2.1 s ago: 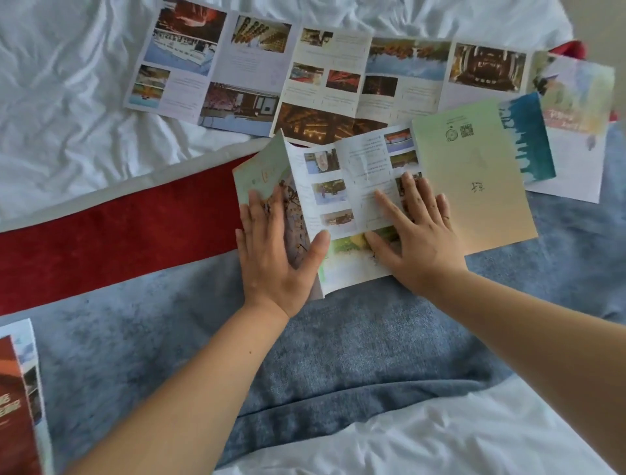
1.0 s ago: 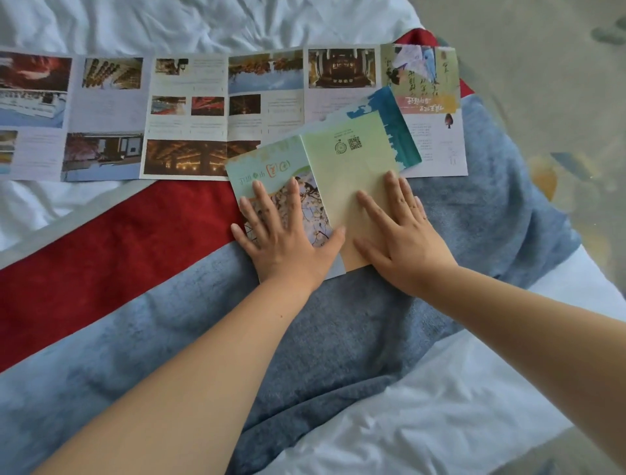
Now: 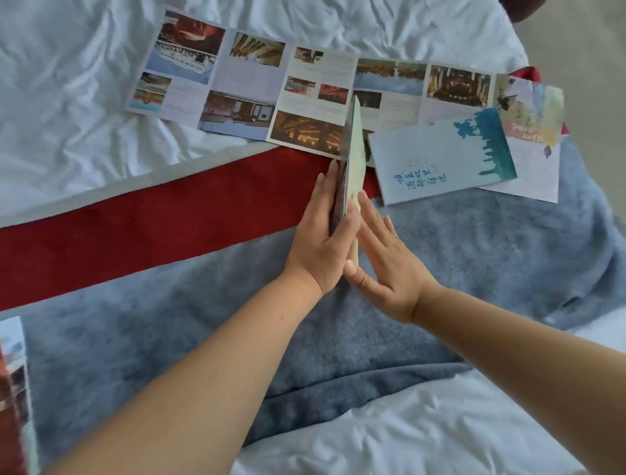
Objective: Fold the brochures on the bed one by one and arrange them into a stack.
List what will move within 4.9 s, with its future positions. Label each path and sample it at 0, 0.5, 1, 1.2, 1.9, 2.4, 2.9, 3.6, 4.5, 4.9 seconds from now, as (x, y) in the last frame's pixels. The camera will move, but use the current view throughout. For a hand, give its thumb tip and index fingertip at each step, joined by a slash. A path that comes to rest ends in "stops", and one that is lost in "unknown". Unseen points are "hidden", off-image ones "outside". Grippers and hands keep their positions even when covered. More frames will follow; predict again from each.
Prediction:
green blossom-cover brochure: (350, 181) (280, 214) (228, 305) (228, 300) (199, 279) (157, 236) (121, 212) (115, 261) (77, 299) (55, 374)
left hand: (354, 206)/(336, 163) (272, 256)/(267, 221) (213, 281)/(207, 240) (193, 300)/(171, 260) (173, 319)/(175, 276) (85, 278)/(19, 224) (66, 288)/(49, 219) (53, 324)/(58, 270) outside outside
right hand: (342, 258)/(350, 199) (259, 321)/(267, 244) (264, 369)/(253, 316) (239, 362)/(224, 291) (188, 302)/(181, 276) (108, 259)/(34, 229) (117, 281)/(62, 224) (91, 332)/(67, 289) (51, 393)/(16, 341) outside

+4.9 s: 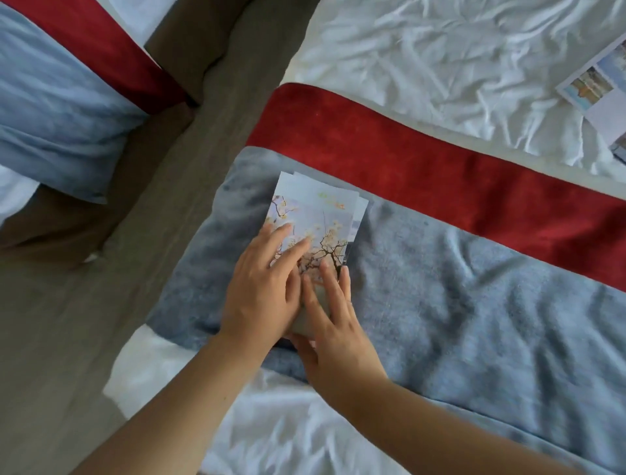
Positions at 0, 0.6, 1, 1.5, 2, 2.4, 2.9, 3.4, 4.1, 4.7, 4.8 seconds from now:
green blossom-cover brochure: (309, 253) (309, 253) (304, 253) (281, 232) stops
long brochure with wine jar cover: (602, 98) (602, 98) (602, 98) (602, 98) (602, 98) (602, 98) (602, 98) (602, 98) (602, 98) outside outside
blue brochure sleeve with teal skyline: outside outside outside outside outside outside outside outside outside (527, 118) (509, 104)
left hand: (292, 267)/(301, 240) (289, 268)/(292, 235) (290, 276)/(289, 243) (429, 251)/(429, 215) outside outside outside outside outside/(611, 198) (517, 187)/(510, 160) (514, 182)/(493, 146)
right hand: (297, 328)/(304, 274) (295, 322)/(315, 265) (293, 323)/(317, 269) (472, 263)/(491, 224) outside outside outside outside (617, 192)/(601, 172) (622, 204)/outside (624, 210)/outside

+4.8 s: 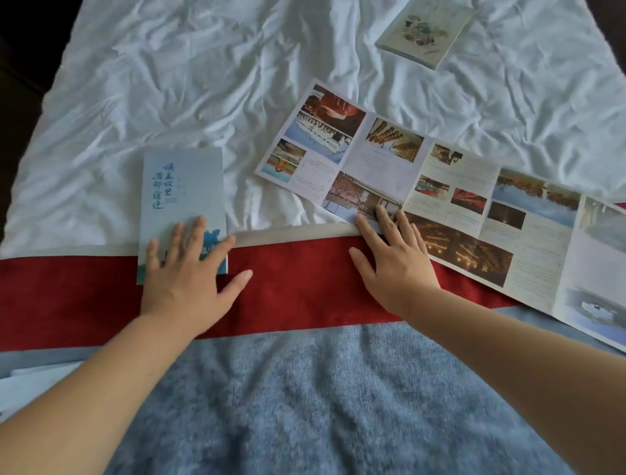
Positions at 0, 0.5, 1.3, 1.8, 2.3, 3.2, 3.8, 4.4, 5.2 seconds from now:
long brochure with wine jar cover: (486, 215) (463, 281) (378, 277) (372, 318) (399, 325) (406, 337) (406, 335) (411, 339) (449, 330)
blue brochure sleeve with teal skyline: (183, 215) (144, 240) stops
left hand: (246, 268)/(229, 233) (324, 295)/(325, 247) (390, 379)/(376, 318) outside/(467, 430) (298, 346)/(282, 301) (252, 356)/(216, 308) (270, 369)/(244, 307) (210, 346)/(127, 306) (330, 404)/(342, 348)
right hand: (354, 246)/(360, 213) (346, 352)/(340, 311) (420, 359)/(420, 348) (366, 318)/(400, 274) (395, 343)/(414, 281) (334, 383)/(346, 323) (333, 385)/(346, 325) (333, 386)/(345, 325) (404, 379)/(410, 316)

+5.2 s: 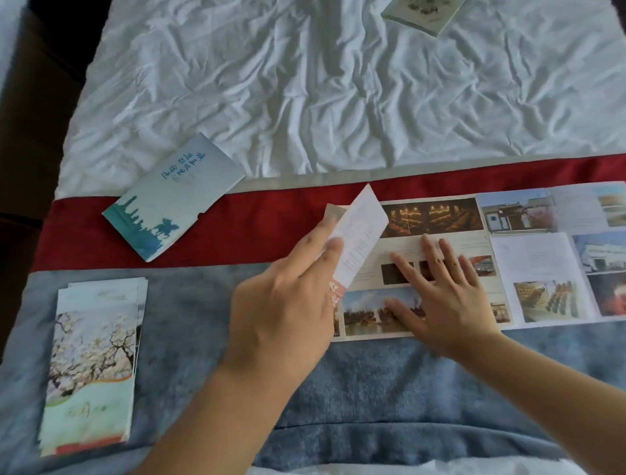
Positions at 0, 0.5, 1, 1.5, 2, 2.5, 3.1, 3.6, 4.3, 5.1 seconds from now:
long brochure with wine jar cover: (435, 264) (425, 267) (455, 265) (487, 265) (536, 260) (547, 267) (568, 281) (612, 281) (580, 280) (315, 270)
left hand: (322, 288)/(332, 243) (327, 259)/(318, 185) (330, 289)/(310, 247) (388, 284)/(359, 233) (524, 255)/(486, 204) (528, 303)/(485, 240) (618, 286)/(568, 230) (625, 286)/(592, 244) (578, 299)/(564, 254) (322, 284)/(307, 244)
right hand: (391, 297)/(400, 250) (402, 300)/(408, 256) (403, 300)/(409, 255) (414, 295)/(420, 252) (539, 276)/(553, 245) (578, 291)/(589, 256) (569, 313)/(578, 283) outside/(620, 296) outside/(618, 304) (332, 317)/(338, 278)

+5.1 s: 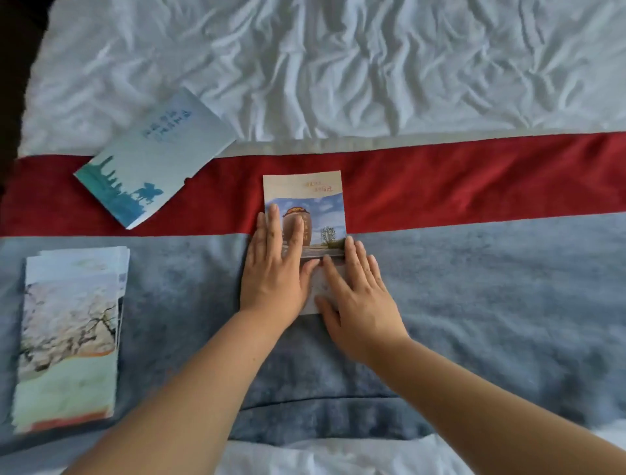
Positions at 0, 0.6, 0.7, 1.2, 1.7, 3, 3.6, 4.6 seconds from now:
long brochure with wine jar cover: (306, 243) (119, 297) (101, 317) (98, 326) (96, 336) hidden hidden (64, 328)
blue brochure sleeve with teal skyline: (156, 158) (156, 158) (156, 158) (156, 158) (156, 158) (329, 48) (329, 45) (304, 236)
cream booklet with food illustration: outside outside outside outside outside outside outside (371, 207)
left hand: (314, 259)/(297, 215) (51, 308)/(45, 271) (44, 329)/(36, 294) (50, 343)/(43, 310) (69, 329)/(69, 297) (335, 75)/(329, 46) (334, 72)/(330, 40) (277, 309)/(299, 271)
right hand: (323, 292)/(330, 252) (123, 332)/(109, 286) (98, 349)/(88, 307) (94, 371)/(99, 305) (81, 375)/(104, 328) (415, 5)/outside (411, 31)/(416, 1) (383, 309)/(369, 287)

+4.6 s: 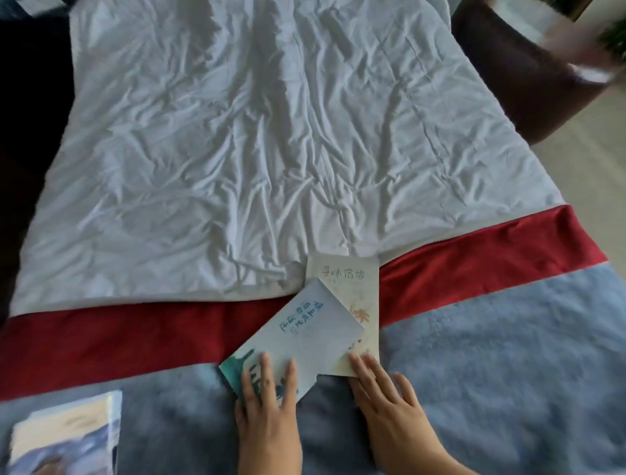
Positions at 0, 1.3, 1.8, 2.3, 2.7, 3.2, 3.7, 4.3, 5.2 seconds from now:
blue brochure sleeve with teal skyline: (291, 343) (249, 362) (245, 366) (242, 365) (243, 365) (246, 365) (264, 366) (263, 371) (244, 365)
cream booklet with food illustration: (347, 309) (352, 446) (337, 470) (319, 455) (308, 426) (304, 417) (288, 386) (269, 397) (241, 392)
left hand: (276, 432)/(292, 385) (286, 383)/(236, 340) (281, 383)/(227, 344) (279, 377)/(225, 341) (287, 383)/(235, 337) (289, 380)/(238, 337) (270, 393)/(255, 355) (249, 417)/(246, 385) (240, 375)/(219, 345)
right hand: (374, 414)/(358, 389) (362, 392)/(364, 373) (362, 407)/(361, 383) (351, 398)/(349, 381) (331, 402)/(356, 346) (318, 410)/(346, 358) (287, 405)/(301, 358) (299, 394)/(301, 350) (268, 400)/(256, 362)

